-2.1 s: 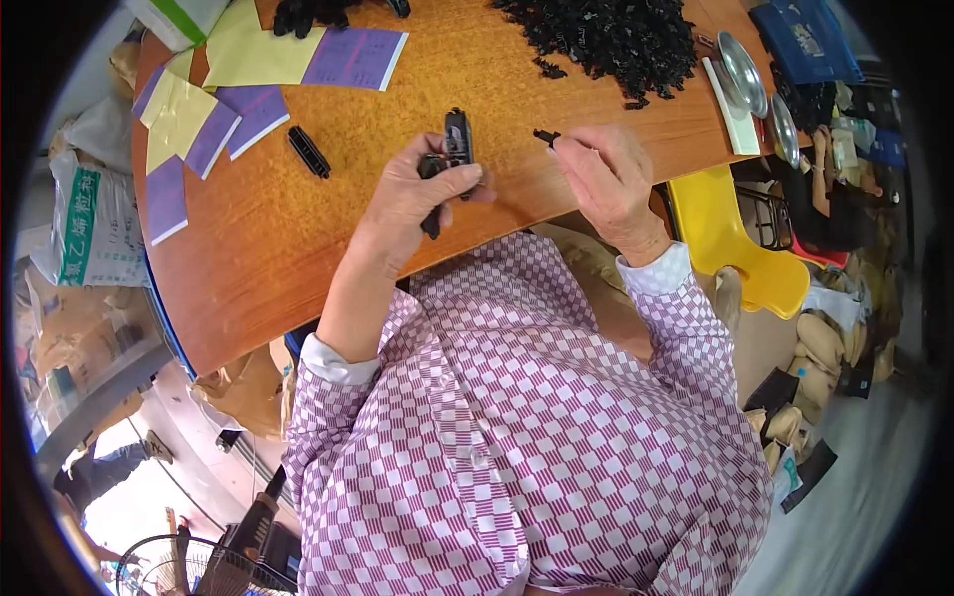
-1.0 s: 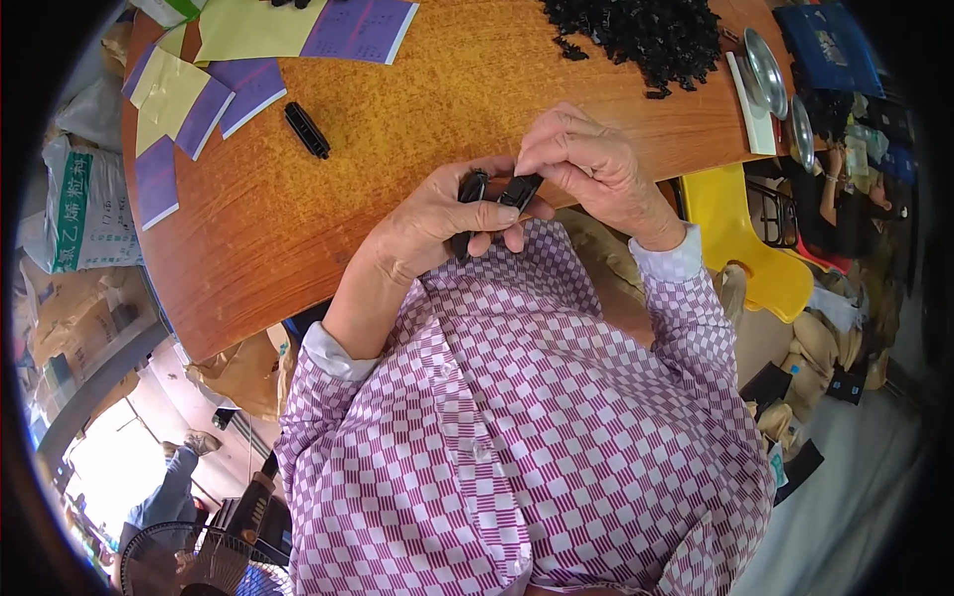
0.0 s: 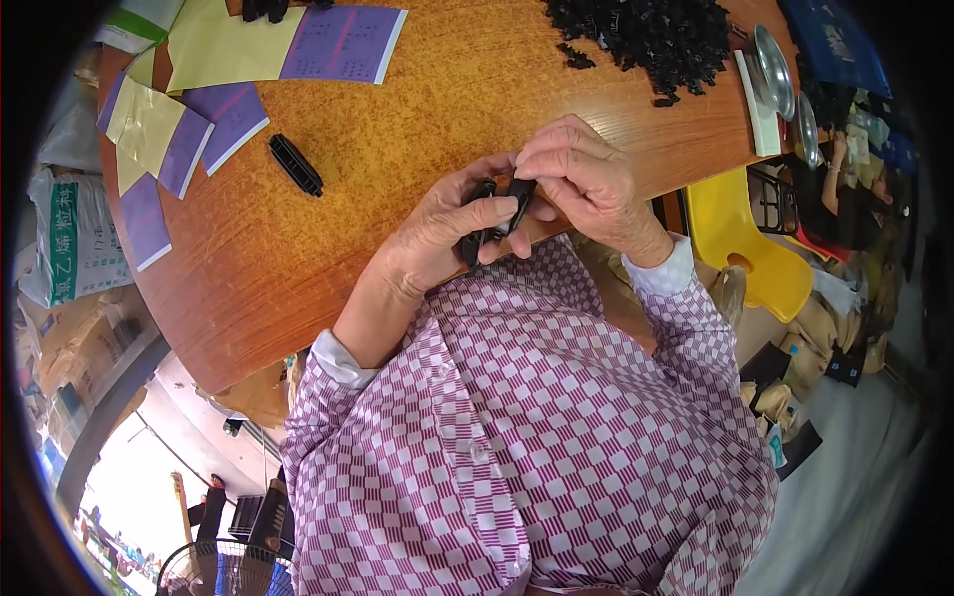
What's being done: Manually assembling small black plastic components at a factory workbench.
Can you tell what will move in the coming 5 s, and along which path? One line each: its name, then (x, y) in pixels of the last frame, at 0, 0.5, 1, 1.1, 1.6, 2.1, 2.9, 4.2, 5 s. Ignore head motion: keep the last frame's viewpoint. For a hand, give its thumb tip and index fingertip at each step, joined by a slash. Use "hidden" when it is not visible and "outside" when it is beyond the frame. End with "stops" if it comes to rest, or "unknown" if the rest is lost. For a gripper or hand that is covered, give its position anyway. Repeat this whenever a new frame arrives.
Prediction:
black oblong plastic housing: (516, 203) (501, 200) (468, 168) (471, 171) (486, 182) (497, 183) (343, 164) (236, 196) (236, 196)
black oblong plastic housing: (474, 223) (471, 228) (456, 206) (459, 208) (472, 217) (465, 215) hidden (195, 142) (195, 142)
black oblong plastic housing: hidden hidden hidden hidden hidden hidden hidden (344, 11) (424, 156)
small black plastic insert: hidden hidden hidden hidden hidden hidden hidden (513, 79) (449, 144)
left hand: (516, 198)/(529, 169) (516, 210)/(526, 178) (489, 204)/(456, 142) (496, 211)/(462, 144) (511, 222)/(477, 151) (501, 216)/(483, 157) (356, 174)/(345, 134) (358, 18)/(368, 10) (405, 148)/(422, 122)
right hand: (536, 176)/(527, 171) (526, 182)/(514, 182) (489, 192)/(490, 185) (493, 193)/(490, 192) (507, 198)/(501, 200) (503, 203)/(492, 163) (584, 109)/(593, 89) (527, 86)/(524, 84) (472, 140)/(471, 137)

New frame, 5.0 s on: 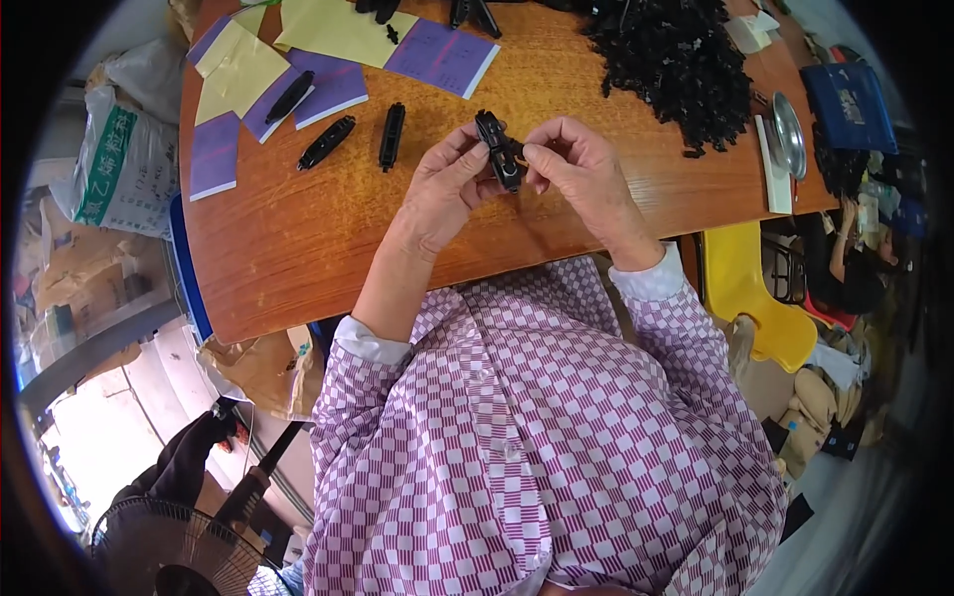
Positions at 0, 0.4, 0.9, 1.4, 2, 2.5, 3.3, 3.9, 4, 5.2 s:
black oblong plastic housing: (498, 149) (483, 181) (436, 240) (392, 239) (401, 224) (432, 216) (415, 175) (355, 233) stops
left hand: (480, 145)/(495, 128) (473, 166)/(488, 149) (443, 195)/(450, 174) (379, 203)/(380, 169) (440, 214)/(409, 181) (471, 198)/(417, 138) (427, 193)/(427, 165) (378, 29)/(388, 17) (375, 21)/(383, 10) (536, 120)/(541, 116)
right hand: (534, 147)/(533, 145) (513, 178)/(513, 167) (454, 201)/(447, 196) (402, 176)/(407, 173) (425, 181)/(437, 177) (449, 188)/(424, 160) (510, 160)/(495, 137) (632, 122)/(642, 117) (628, 120)/(639, 115) (603, 139)/(597, 135)

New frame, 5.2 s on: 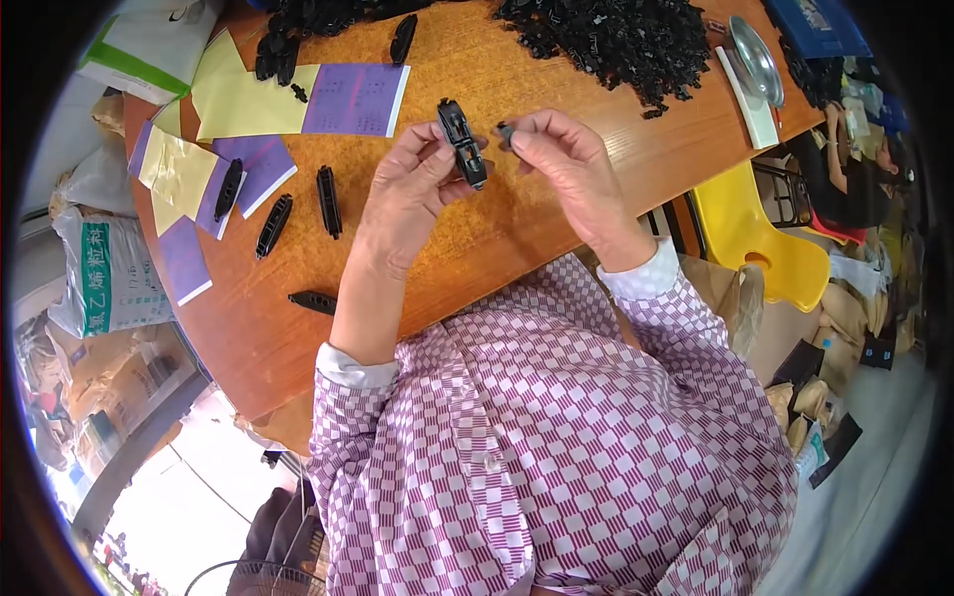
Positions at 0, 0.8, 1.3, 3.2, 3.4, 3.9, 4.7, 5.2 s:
black oblong plastic housing: (462, 143) (476, 153) (479, 148) hidden (405, 232) stops
black oblong plastic housing: hidden hidden hidden (463, 135) (473, 149) (478, 151) (431, 163) (291, 259)
small black plastic insert: (300, 92) (300, 92) (300, 92) (300, 92) (300, 92) (300, 92) (300, 92) (323, 100)
left hand: (446, 142)/(452, 134) (496, 189)/(466, 131) (490, 171)/(480, 118) (455, 135)/(473, 121) (463, 151)/(482, 125) (479, 168)/(493, 129) (456, 191)/(431, 122) (353, 184)/(350, 151)
right hand: (519, 139)/(513, 136) (479, 168)/(472, 142) (488, 153)/(476, 134) (511, 142)/(507, 141) (495, 148)/(495, 148) (501, 149)/(500, 146) (432, 174)/(425, 157) (339, 108)/(343, 89)

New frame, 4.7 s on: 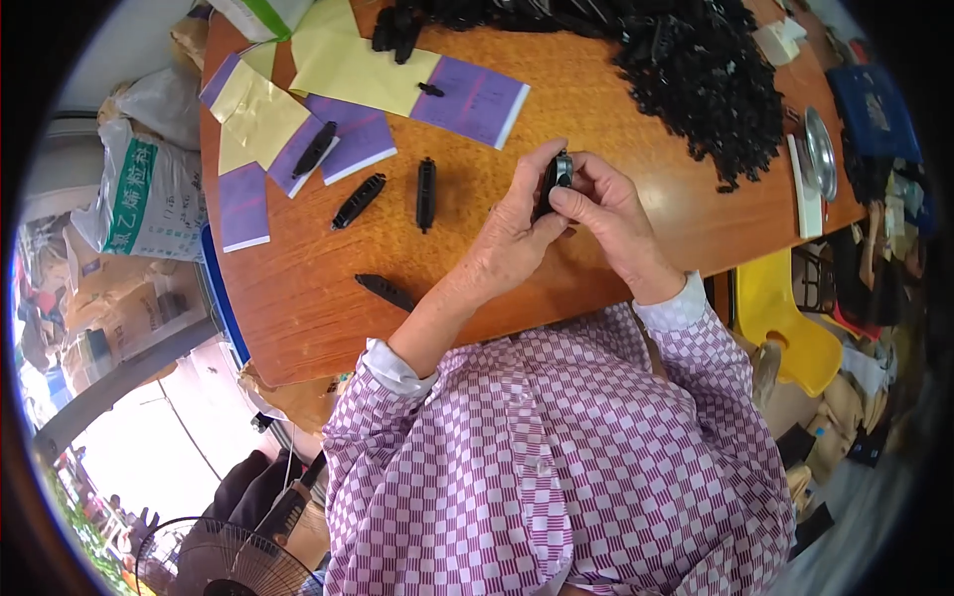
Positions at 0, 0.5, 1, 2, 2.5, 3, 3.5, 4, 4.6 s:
black oblong plastic housing: (553, 185) (372, 249) stops
black oblong plastic housing: hidden hidden hidden (288, 190) (320, 188) (501, 248) (573, 210) (561, 176) (549, 206)
small black plastic insert: (431, 89) (450, 88) hidden hidden hidden (519, 282) (585, 235) hidden hidden
left hand: (566, 217)/(560, 145) (474, 182)/(474, 148) (423, 32)/(411, 26) (252, 192)/(261, 198) (323, 207)/(309, 190) (464, 285)/(478, 269) (552, 221)/(558, 211) (563, 202)/(560, 179) (565, 232)/(552, 152)
right hand: (555, 196)/(548, 178) (459, 100)/(466, 83) (479, 84)/(471, 74) (266, 105)/(266, 92) (300, 123)/(288, 115) (544, 264)/(552, 262) (599, 233)/(597, 229) (584, 192)/(577, 176) (568, 206)/(559, 182)

